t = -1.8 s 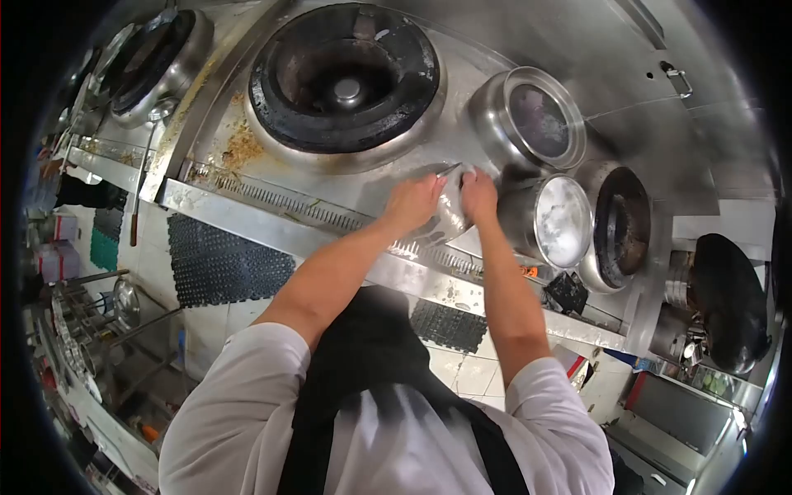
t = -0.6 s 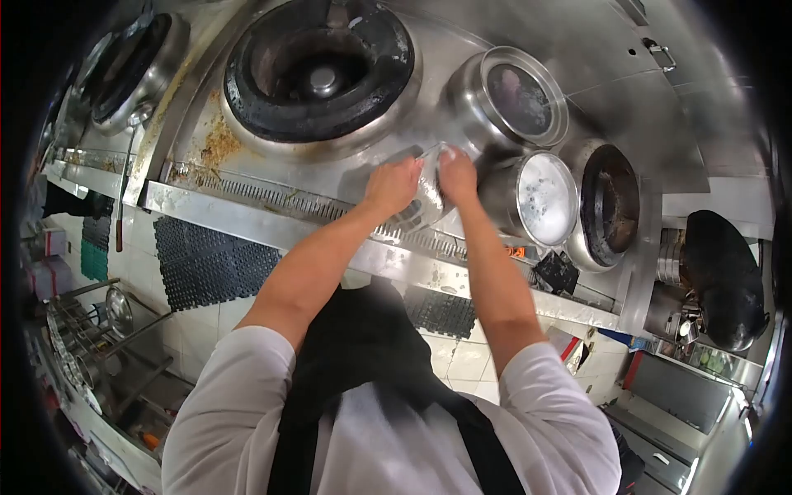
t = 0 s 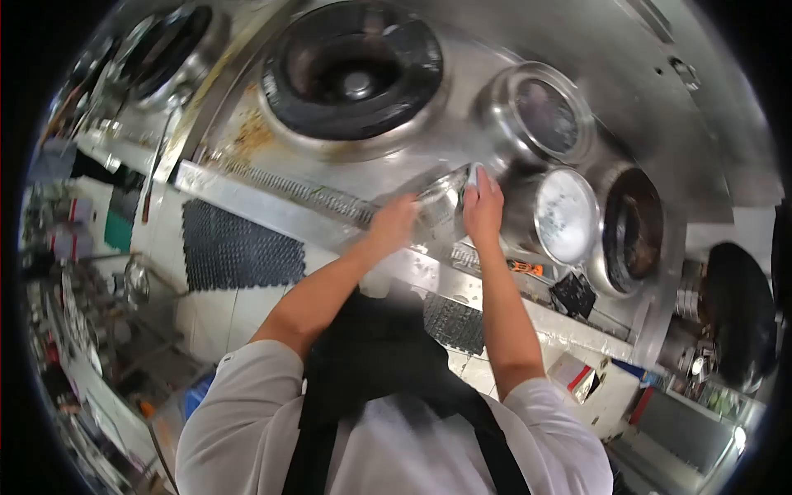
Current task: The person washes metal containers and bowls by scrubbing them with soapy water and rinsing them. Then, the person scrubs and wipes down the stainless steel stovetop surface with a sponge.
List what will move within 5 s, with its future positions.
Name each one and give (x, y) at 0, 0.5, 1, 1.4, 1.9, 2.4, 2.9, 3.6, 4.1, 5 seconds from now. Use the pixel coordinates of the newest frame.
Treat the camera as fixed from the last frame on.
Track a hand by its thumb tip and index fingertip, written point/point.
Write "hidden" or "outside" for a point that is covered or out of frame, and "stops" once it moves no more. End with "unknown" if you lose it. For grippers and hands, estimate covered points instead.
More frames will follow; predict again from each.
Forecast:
small straight-sided steel pot: (438, 205) (437, 221) (438, 211) (440, 212) (433, 211) (438, 209) (433, 211) (435, 207) (434, 204) (432, 182)
blue and green sponge: (474, 177) (466, 204) (453, 191) (458, 199) (461, 191) (453, 192) (474, 196) (436, 217) (425, 199) (552, 218)
left hand: (414, 209)/(414, 201) (449, 191)/(445, 191) (426, 191)/(420, 194) (435, 183)/(424, 189) (412, 196)/(411, 194) (441, 176)/(426, 187) (384, 184)/(389, 192) (391, 188)/(396, 198) (387, 187)/(394, 199) (401, 193)/(393, 171)
right hand: (470, 191)/(478, 172) (464, 209)/(476, 189) (455, 199)/(468, 173) (460, 200)/(467, 183) (457, 202)/(469, 180) (455, 198)/(467, 180) (477, 195)/(474, 188) (426, 229)/(430, 202) (420, 212)/(428, 186) (548, 218)/(556, 206)

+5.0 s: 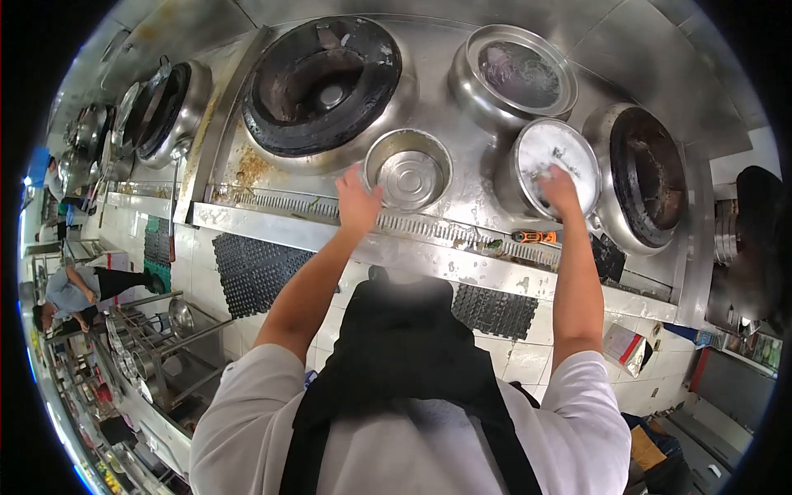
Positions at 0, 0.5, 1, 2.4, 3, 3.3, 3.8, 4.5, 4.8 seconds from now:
small straight-sided steel pot: (407, 170) (419, 155) (447, 160) (442, 145) (447, 155) (451, 154) stops
blue and green sponge: (548, 177) (420, 186) hidden hidden (425, 183) (410, 192) (446, 176) (446, 177) (436, 189)
left hand: (380, 187)/(367, 168) (425, 189)/(430, 163) (434, 174)/(453, 142) (454, 152)/(462, 122) (436, 164)/(454, 130) (443, 161)/(462, 128) (444, 161)/(459, 126) (457, 152)/(470, 121) (452, 155)/(466, 124)
right hand: (542, 177)/(550, 164) (420, 190)/(419, 180) (403, 179)/(404, 161) (427, 159)/(425, 149) (415, 194)/(413, 179) (409, 203)/(407, 184) (435, 193)/(434, 179) (424, 197)/(437, 177) (425, 200)/(430, 184)

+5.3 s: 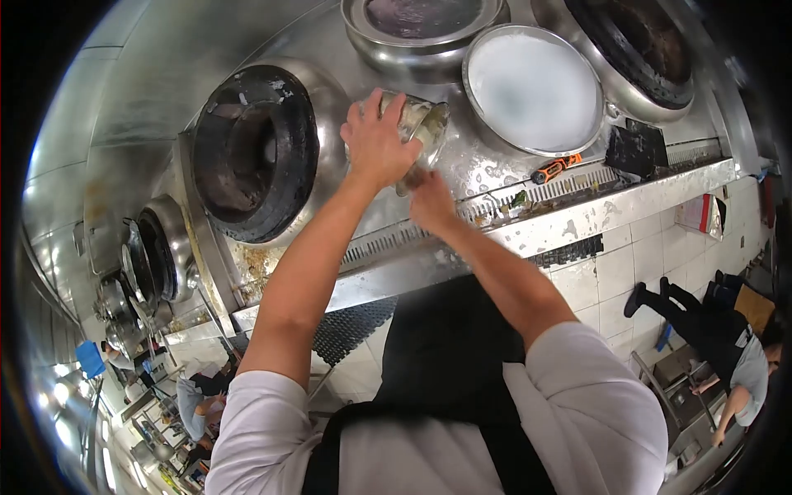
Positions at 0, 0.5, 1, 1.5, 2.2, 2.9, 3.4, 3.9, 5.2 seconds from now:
small straight-sided steel pot: (410, 136) (413, 132) (417, 135) (410, 133) (401, 164) (409, 142) (407, 140) (409, 136) (394, 163)
blue and green sponge: (418, 178) (425, 158) hidden hidden hidden hidden hidden hidden hidden
left hand: (409, 141)/(399, 98) (414, 137)/(405, 94) (408, 141)/(409, 96) (416, 124)/(378, 95) (400, 181)/(374, 131) (410, 150)/(391, 105) (406, 156)/(391, 106) (404, 144)/(391, 95) (390, 179)/(375, 134)
right hand: (419, 192)/(412, 171) (415, 185)/(406, 167) (396, 164)/(390, 151) (399, 161)/(391, 150) (405, 207)/(394, 193) (424, 188)/(415, 180) (403, 165)/(399, 159) (385, 175)/(378, 168) (374, 178)/(367, 167)

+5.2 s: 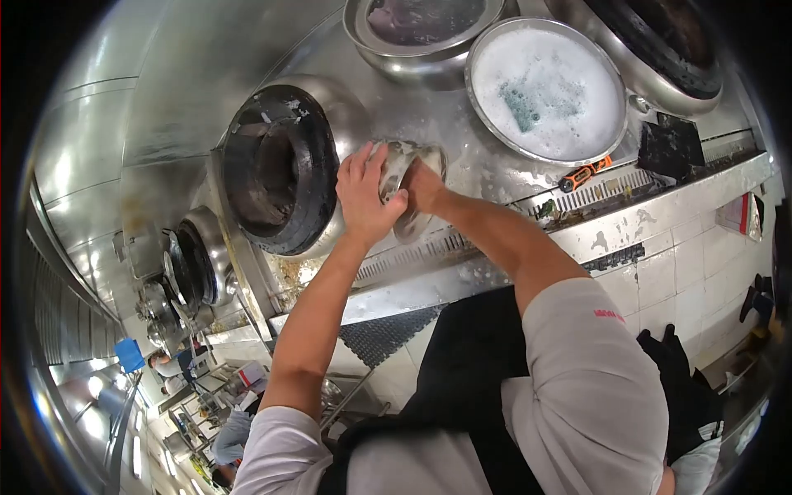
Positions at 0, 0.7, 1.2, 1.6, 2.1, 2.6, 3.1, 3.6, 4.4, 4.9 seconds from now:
small straight-sided steel pot: (406, 181) (404, 177) (409, 180) (406, 181) (403, 165) (410, 156) (418, 183) (429, 183) (410, 192) (402, 201)
blue and green sponge: hidden (408, 224) (433, 179) hidden hidden hidden hidden (452, 174) (449, 185) (552, 82)
left hand: (403, 196)/(385, 152) (405, 181)/(391, 140) (412, 177)/(400, 140) (408, 183)/(394, 145) (414, 193)/(368, 159) (404, 176)/(375, 132) (382, 207)/(371, 191) (388, 193)/(380, 182) (392, 207)/(386, 193) (381, 196)/(385, 209)
right hand: (395, 192)/(387, 182) (408, 230)/(396, 219) (415, 209)/(406, 198) (417, 204)/(403, 190) (407, 208)/(399, 199) (394, 195)/(390, 189) (444, 222)/(442, 220) (445, 206)/(448, 194) (443, 211)/(432, 190) (538, 112)/(533, 83)

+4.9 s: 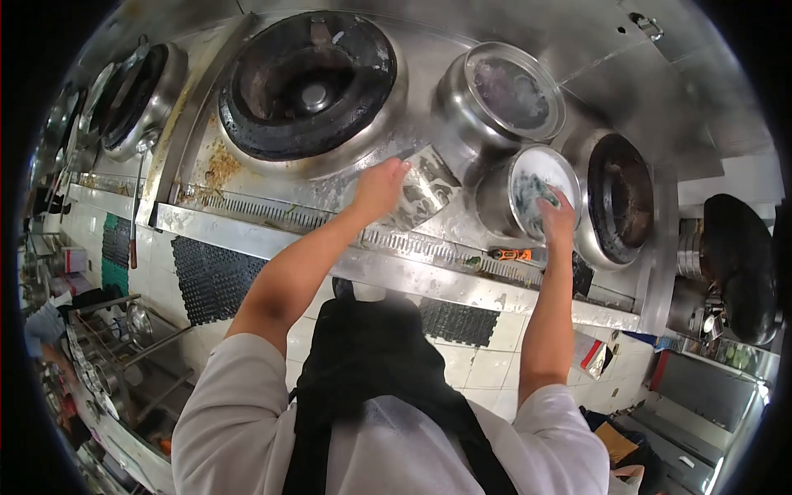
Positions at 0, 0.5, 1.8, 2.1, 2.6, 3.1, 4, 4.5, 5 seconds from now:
small straight-sided steel pot: (418, 188) (416, 184) (405, 202) (401, 186) (411, 175) (416, 173) (417, 170) stops
blue and green sponge: (547, 196) (438, 153) (483, 191) (544, 195) (537, 209) (530, 222) stops
purple cloth: (499, 90) (499, 90) (499, 90) (499, 90) (489, 90) (550, 8) (634, 42) stops
left hand: (409, 172)/(397, 183) (404, 166)/(396, 176) (367, 168)/(372, 176) (370, 156)/(371, 166) (394, 158)/(386, 167) (397, 155)/(388, 168) (396, 154)/(387, 166) (398, 152)/(390, 166) (401, 149)/(393, 163)
right hand: (534, 205)/(540, 189) (432, 160)/(440, 152) (479, 208)/(490, 181) (537, 189)/(546, 180) (487, 104)/(502, 90) outside (539, 81)/(532, 80) (497, 108)/(499, 103) (528, 106)/(526, 103)

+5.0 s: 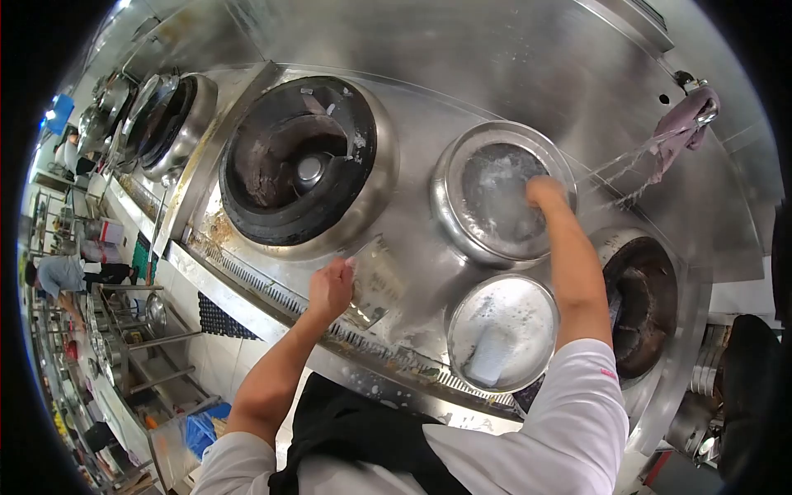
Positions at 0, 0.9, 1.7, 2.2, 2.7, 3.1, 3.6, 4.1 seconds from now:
small straight-sided steel pot: (371, 282) (383, 276) (404, 265) (392, 252) (393, 273) (411, 277) (406, 268) (402, 273)
round steel bowl: (505, 188) (508, 185) (451, 198) (455, 215) (461, 213) (455, 209) (488, 179) (505, 184)
left hand: (351, 262)/(344, 273) (364, 253)/(358, 261) (403, 227)/(402, 222) (350, 222)/(358, 231) (413, 283)/(411, 279) (389, 293)/(397, 268) (378, 245)/(375, 237) (373, 313)/(372, 305)
right hand: (538, 202)/(538, 195) (527, 196)/(523, 193) (482, 220)/(478, 209) (487, 235)/(484, 216) (493, 236)/(495, 214) (483, 231)/(489, 201) (520, 200)/(529, 162) (524, 207)/(521, 196)

